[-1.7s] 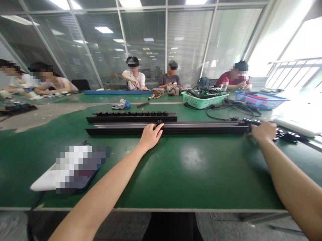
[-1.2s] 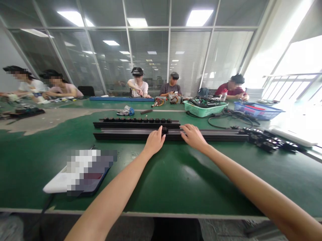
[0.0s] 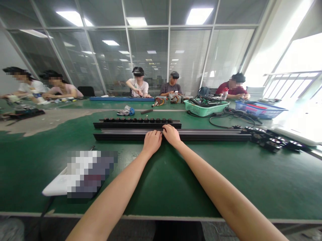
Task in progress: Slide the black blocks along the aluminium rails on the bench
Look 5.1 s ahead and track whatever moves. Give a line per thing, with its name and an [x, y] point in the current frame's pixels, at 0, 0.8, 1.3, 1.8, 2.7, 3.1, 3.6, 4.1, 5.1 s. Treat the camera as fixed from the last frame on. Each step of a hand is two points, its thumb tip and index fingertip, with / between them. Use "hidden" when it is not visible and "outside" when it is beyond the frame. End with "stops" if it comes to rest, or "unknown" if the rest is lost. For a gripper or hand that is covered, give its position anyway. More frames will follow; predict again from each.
small black sliding block: [165, 130] [169, 129] [170, 130] [172, 129] [172, 130] [173, 130] [174, 130] [176, 130] [178, 130]
left hand: [160, 135]/[160, 136] [165, 136]/[165, 135] [166, 137]/[166, 135] stops
right hand: [164, 129]/[161, 129] [166, 129]/[168, 130] [168, 129]/[170, 130] [168, 131]/[171, 130] [170, 130]/[171, 130] [170, 130]/[171, 128] [171, 130]/[171, 129] [173, 130]/[174, 129] [175, 130]/[177, 129]

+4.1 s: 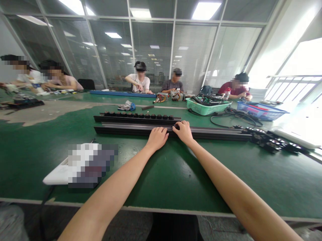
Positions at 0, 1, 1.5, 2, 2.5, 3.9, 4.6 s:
small black sliding block: [177, 127] [179, 127] [180, 127] [181, 127] [183, 126] [186, 127] [187, 129]
right hand: [174, 127]/[175, 125] [176, 127]/[178, 126] [177, 127]/[178, 126] [178, 127]/[180, 126] [180, 127]/[182, 127] [183, 127]/[186, 127] [184, 127]/[185, 127]

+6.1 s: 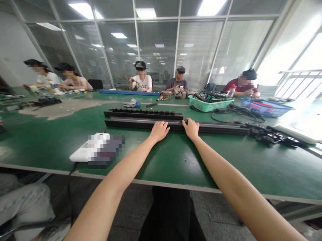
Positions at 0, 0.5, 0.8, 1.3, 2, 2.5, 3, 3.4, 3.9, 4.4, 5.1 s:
small black sliding block: [187, 122] [187, 122] [188, 122] [189, 122] [189, 122] [192, 122] [192, 122] [193, 122] stops
right hand: [184, 121]/[185, 121] [185, 121]/[186, 122] [186, 121]/[188, 121] [186, 121]/[188, 121] [187, 121]/[189, 122] [189, 121]/[191, 121] [190, 121]/[192, 121] stops

